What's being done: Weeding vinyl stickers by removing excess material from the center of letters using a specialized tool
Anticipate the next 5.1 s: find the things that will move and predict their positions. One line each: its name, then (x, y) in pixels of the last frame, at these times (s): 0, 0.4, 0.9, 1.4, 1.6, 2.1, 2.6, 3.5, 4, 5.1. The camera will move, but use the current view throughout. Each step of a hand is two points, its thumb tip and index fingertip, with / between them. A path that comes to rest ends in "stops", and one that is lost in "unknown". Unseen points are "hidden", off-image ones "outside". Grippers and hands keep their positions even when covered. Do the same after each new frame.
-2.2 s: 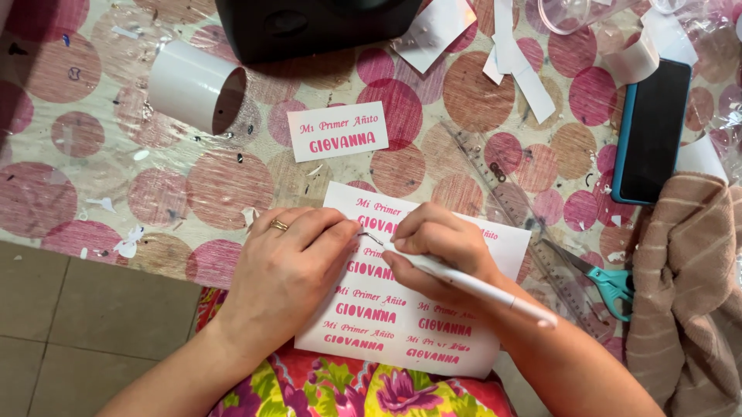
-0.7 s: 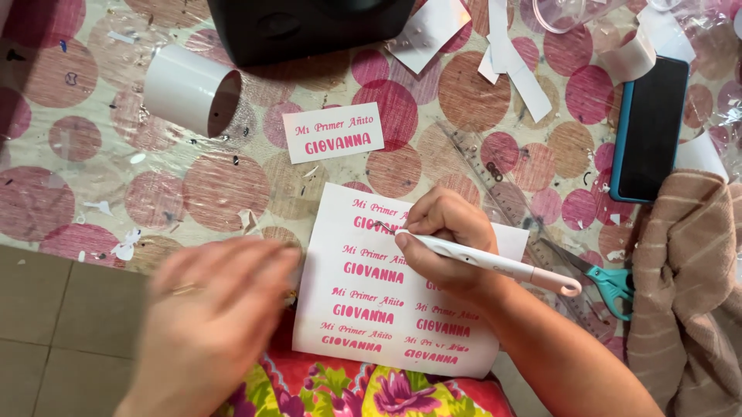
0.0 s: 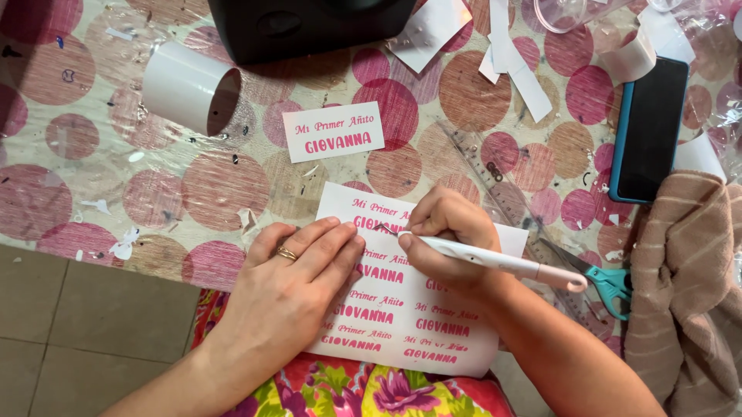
white weeding tool with metal hook: (485, 257) (482, 262) (487, 254) (499, 237) (501, 233) (521, 232) (518, 268) (493, 271) (503, 259) (513, 241)
left hand: (348, 270)/(359, 242) (344, 268)/(359, 243) (354, 253)/(363, 231) (364, 242)/(369, 222) (260, 258)/(256, 240) (126, 299)/(100, 325) (328, 301)/(353, 272) (366, 288)/(388, 257) (379, 244)/(384, 225) (71, 305)/(72, 310)
right hand: (402, 238)/(429, 241) (402, 237)/(427, 242) (407, 237)/(431, 240) (418, 223)/(447, 228) (424, 220)/(450, 223) (445, 214)/(470, 217) (435, 242)/(458, 246) (416, 241)/(439, 246) (425, 237)/(450, 241) (439, 225)/(464, 229)

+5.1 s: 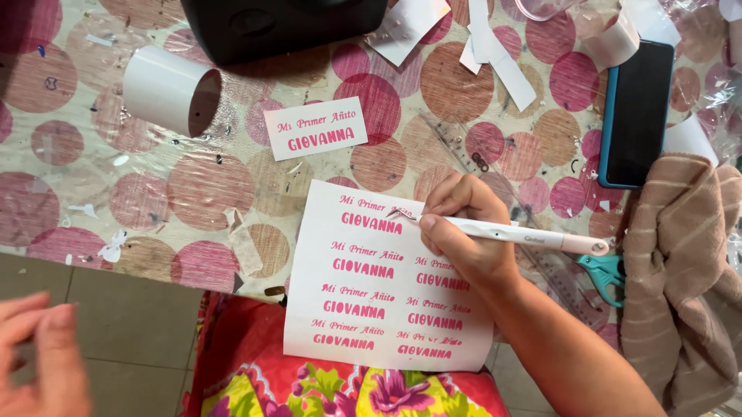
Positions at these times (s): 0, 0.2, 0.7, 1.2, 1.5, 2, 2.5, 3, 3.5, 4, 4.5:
white weeding tool with metal hook: (499, 232) (496, 236) (507, 265) (501, 271) (505, 265) (518, 246) (528, 237) (532, 231) (547, 238) (554, 243) (558, 246)
left hand: (59, 312)/(61, 318) (331, 304)/(357, 269) (382, 289)/(409, 257) (380, 288)/(412, 254) (402, 285)/(403, 248) (393, 239)/(392, 230) (392, 240)/(393, 225) (76, 300)/(83, 288) (143, 294)/(143, 286) (109, 287)/(119, 309) (330, 343)/(321, 318)
right hand: (425, 218)/(449, 221) (418, 220)/(442, 225) (431, 238)/(455, 242) (429, 239)/(453, 247) (430, 238)/(454, 245) (444, 227)/(472, 233) (459, 218)/(486, 223) (470, 215)/(488, 217) (488, 219)/(506, 221) (494, 221)/(511, 224) (500, 222)/(517, 225)

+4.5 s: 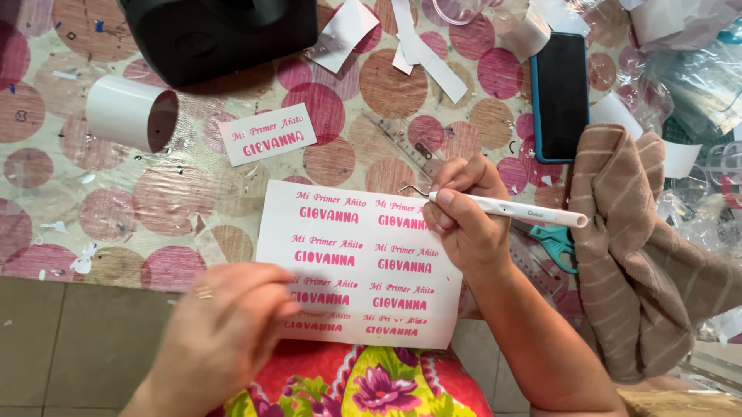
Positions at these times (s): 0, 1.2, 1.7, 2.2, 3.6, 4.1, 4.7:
white weeding tool with metal hook: (493, 206) (523, 201) (524, 197) (531, 197) (488, 239) stops
left hand: (296, 313)/(287, 292) (221, 310)/(247, 319) (54, 332)/(61, 310) (84, 326)/(82, 310) (386, 264)/(391, 228) stops
right hand: (441, 193)/(457, 194) (473, 183)/(489, 184) (478, 182)/(494, 178) (486, 177)/(500, 180) (423, 221)/(443, 223) stops

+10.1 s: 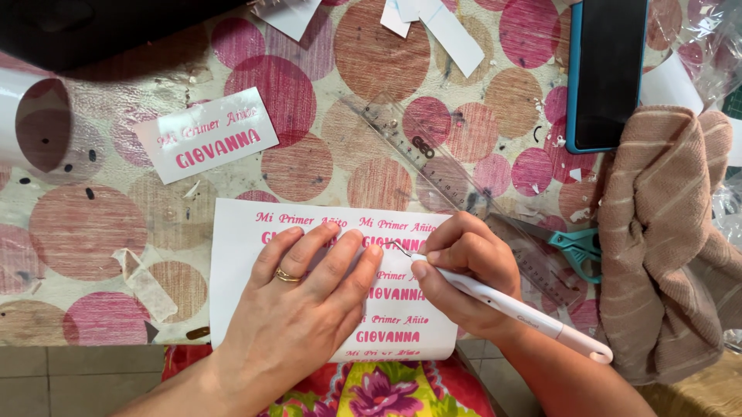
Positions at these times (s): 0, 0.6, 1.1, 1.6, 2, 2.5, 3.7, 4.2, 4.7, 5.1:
white weeding tool with metal hook: (501, 301) (498, 303) (496, 303) (496, 303) (491, 308) (491, 305) (544, 342) (541, 409) (543, 345) (514, 297)
left hand: (362, 293)/(374, 254) (362, 290)/(376, 253) (362, 289)/(375, 252) (361, 289)/(375, 252) (362, 289)/(375, 253) (361, 290)/(375, 253) (352, 303)/(345, 286) (285, 406)/(281, 381) (20, 416)/(22, 366) (334, 306)/(366, 266)
right hand: (415, 266)/(440, 267) (413, 268)/(438, 267) (413, 268)/(437, 267) (414, 268)/(438, 267) (413, 268)/(436, 270) (412, 269)/(434, 268) (449, 307)/(479, 311) (453, 380)/(479, 372) (454, 302)/(482, 305) (437, 269)/(459, 269)

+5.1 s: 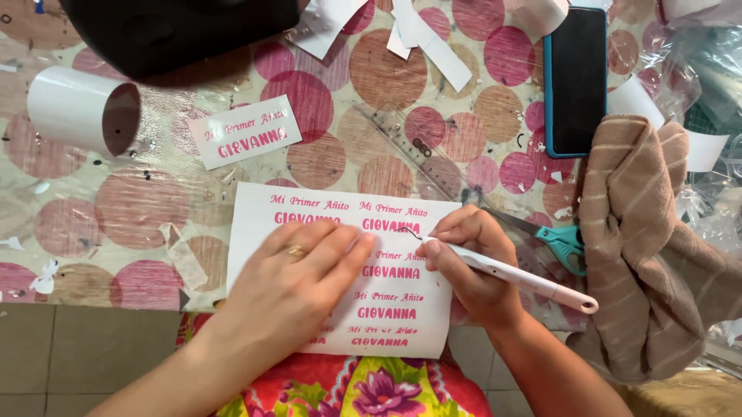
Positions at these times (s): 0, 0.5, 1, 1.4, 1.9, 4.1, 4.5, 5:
white weeding tool with metal hook: (499, 269) (502, 268) (501, 263) (490, 266) (486, 272) (504, 250) (536, 258) (519, 268)
left hand: (342, 275)/(371, 238) (360, 261)/(377, 229) (387, 275)/(394, 237) (377, 268)/(390, 237) (377, 267)/(390, 232) (22, 372)/(45, 329) (311, 319)/(341, 302) (395, 270)/(420, 245)
right hand: (432, 247)/(451, 247) (434, 246)/(454, 246) (424, 242)/(448, 237) (421, 237)/(446, 239) (417, 240)/(443, 247) (433, 231)/(453, 233) (459, 228)/(485, 235) (452, 238)/(476, 245)

